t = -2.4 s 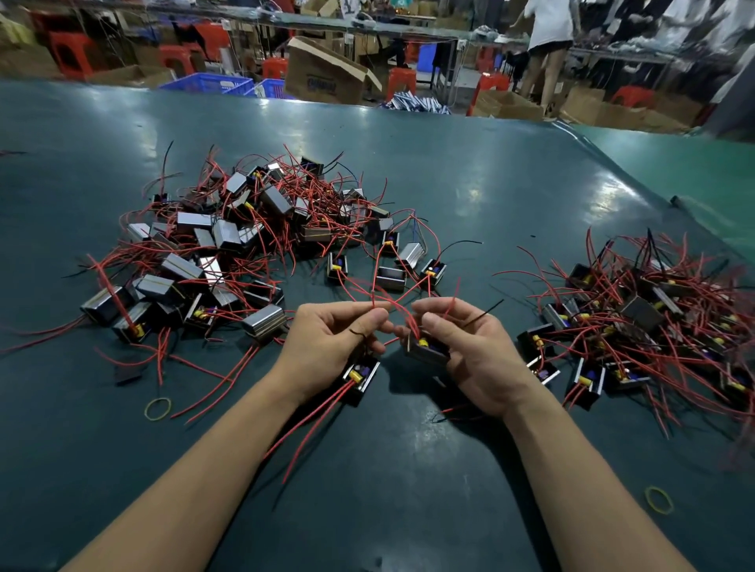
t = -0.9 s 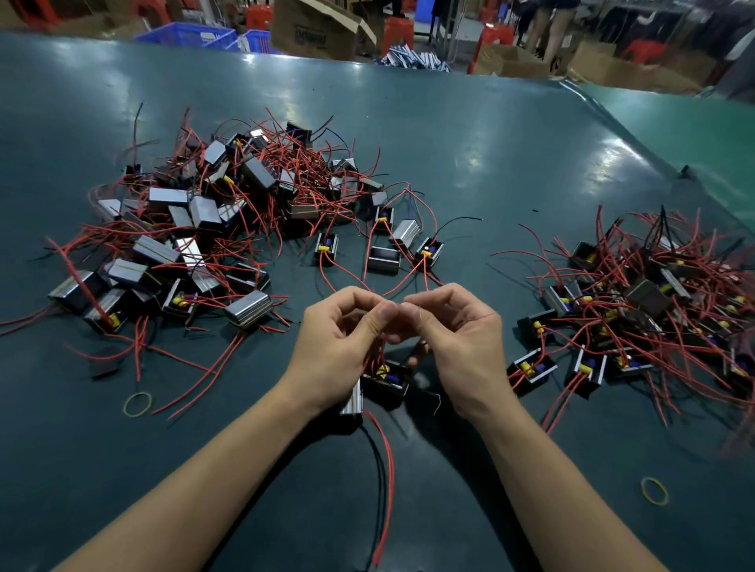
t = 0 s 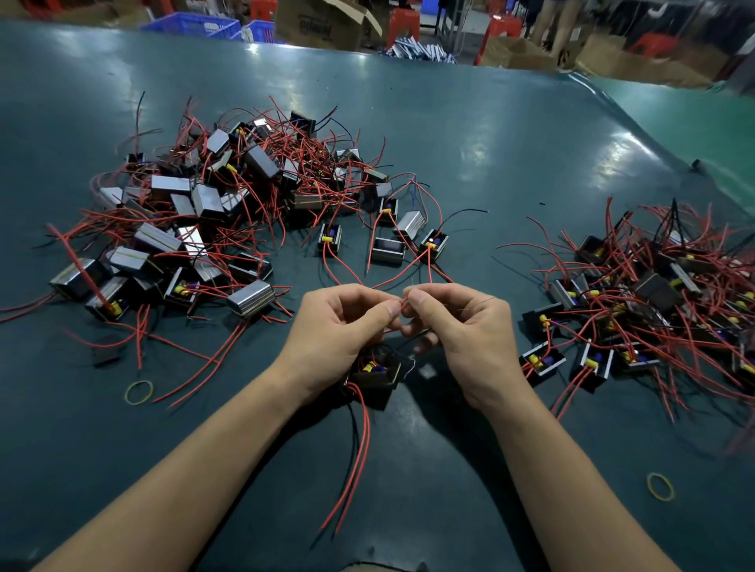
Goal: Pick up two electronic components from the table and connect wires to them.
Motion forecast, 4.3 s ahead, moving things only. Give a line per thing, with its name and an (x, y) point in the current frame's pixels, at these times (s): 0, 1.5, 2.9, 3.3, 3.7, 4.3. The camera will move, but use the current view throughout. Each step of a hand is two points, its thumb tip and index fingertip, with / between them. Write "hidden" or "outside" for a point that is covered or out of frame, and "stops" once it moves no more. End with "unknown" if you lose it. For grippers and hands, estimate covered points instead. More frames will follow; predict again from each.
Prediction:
small black and silver module with red wires: (377, 372) (373, 367) (376, 370) (369, 362) (366, 368) (368, 359)
left hand: (396, 306)/(403, 307) (385, 305)/(381, 311) (397, 323)/(397, 331) (386, 309)/(386, 317) (394, 318)/(394, 325) (384, 304)/(387, 311)
right hand: (411, 293)/(406, 294) (410, 296)/(414, 297) (407, 306)/(416, 330) (402, 320)/(406, 311) (405, 318)/(401, 311) (399, 306)/(405, 325)

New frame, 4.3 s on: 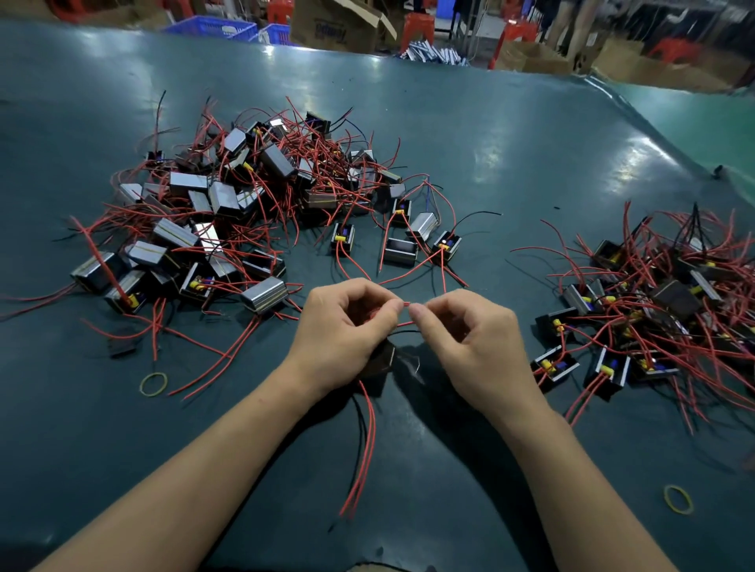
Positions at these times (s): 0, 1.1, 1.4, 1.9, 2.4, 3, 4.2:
small black and silver module with red wires: (380, 359) (373, 366) (389, 370) (402, 353) (396, 359) (394, 358) (389, 365)
left hand: (398, 304)/(400, 311) (407, 314)/(409, 319) (414, 313)/(416, 317) (387, 333)/(408, 317) (404, 295)/(406, 291) (407, 295)/(412, 289) (407, 308)/(411, 308)
right hand: (412, 306)/(418, 325) (413, 311)/(414, 329) (419, 304)/(437, 330) (447, 307)/(438, 265) (444, 285)/(451, 283) (431, 293)/(421, 283) (427, 289)/(431, 320)

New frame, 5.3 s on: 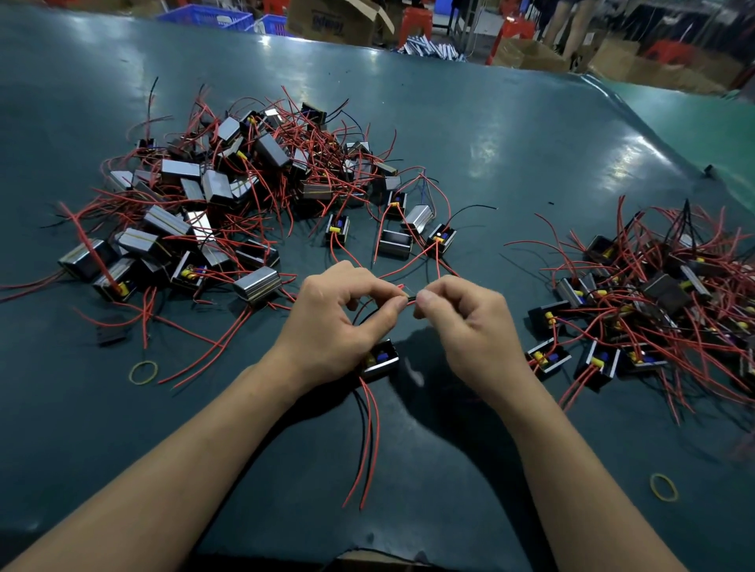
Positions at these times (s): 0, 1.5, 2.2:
right hand: (420, 293)/(415, 320) (417, 292)/(415, 267) (420, 296)/(415, 315)

